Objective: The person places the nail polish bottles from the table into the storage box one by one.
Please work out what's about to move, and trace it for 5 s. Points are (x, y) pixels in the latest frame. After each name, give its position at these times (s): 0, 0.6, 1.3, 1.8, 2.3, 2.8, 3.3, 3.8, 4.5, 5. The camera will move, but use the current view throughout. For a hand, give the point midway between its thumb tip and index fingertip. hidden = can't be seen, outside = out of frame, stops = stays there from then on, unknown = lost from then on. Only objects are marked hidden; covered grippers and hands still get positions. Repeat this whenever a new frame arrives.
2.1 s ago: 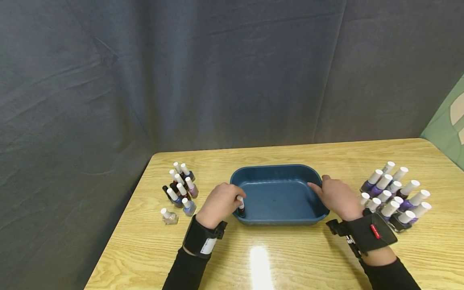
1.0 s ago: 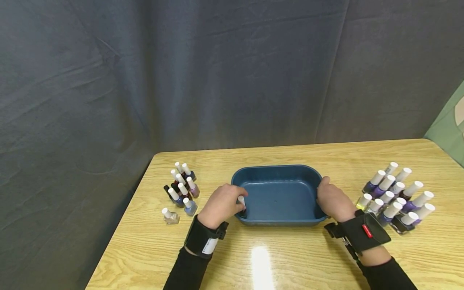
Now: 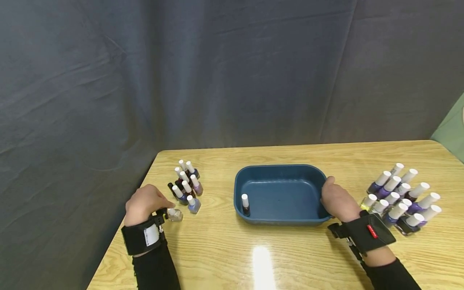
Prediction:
clear glitter nail polish bottle: (174, 214) (175, 214) (177, 213) (178, 193) (244, 179) (260, 190) (258, 203) (256, 205) stops
left hand: (174, 208) (175, 209) (174, 210) (177, 187) (243, 171) (267, 185) (268, 196) (267, 201) stops

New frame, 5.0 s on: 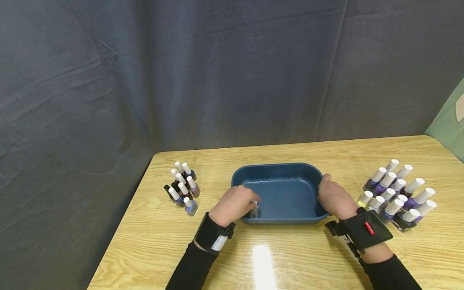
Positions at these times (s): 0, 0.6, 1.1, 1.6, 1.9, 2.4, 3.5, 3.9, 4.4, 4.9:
square periwinkle nail polish bottle: (190, 207) (190, 207) (190, 207) (190, 207) (190, 207) (192, 207) (230, 173) (260, 185) (270, 200) (269, 205)
left hand: (264, 204) (264, 204) (245, 185) (186, 193) (191, 199) (194, 201) (231, 171) (260, 185) (274, 199) (274, 203)

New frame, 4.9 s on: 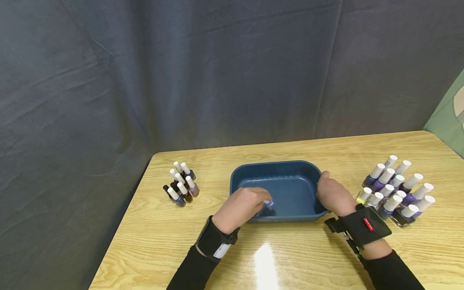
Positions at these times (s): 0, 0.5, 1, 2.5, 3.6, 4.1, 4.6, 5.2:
indigo nail polish bottle: (176, 197) (176, 197) (176, 197) (176, 197) (176, 197) (176, 197) (175, 197) (166, 193)
left hand: (273, 201) (276, 203) (275, 206) (275, 207) (174, 186) (178, 191) (177, 190) (166, 185)

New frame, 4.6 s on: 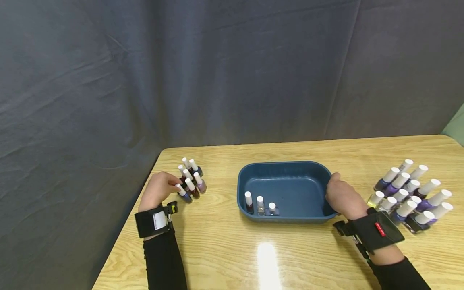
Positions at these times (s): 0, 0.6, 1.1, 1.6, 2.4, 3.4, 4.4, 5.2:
indigo nail polish bottle: (183, 193) (175, 190) (199, 167) (238, 170) (247, 184) (248, 189) stops
left hand: (185, 187) (174, 182) (198, 163) (238, 163) (254, 177) (255, 183) (255, 184) (197, 171)

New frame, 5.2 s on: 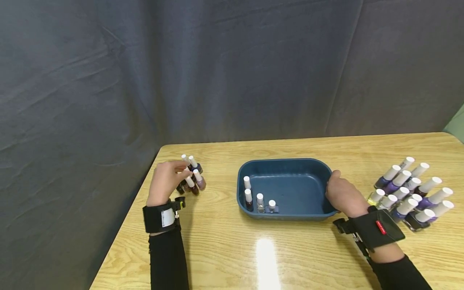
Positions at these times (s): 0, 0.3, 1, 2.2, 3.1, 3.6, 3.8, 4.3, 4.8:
burgundy nail polish bottle: (192, 185) (192, 185) (192, 185) (217, 169) (258, 178) (259, 183) (257, 184) (257, 187) (256, 188)
left hand: (197, 168) (187, 174) (195, 178) (216, 166) (264, 172) (265, 177) (265, 178) (265, 180) (264, 181)

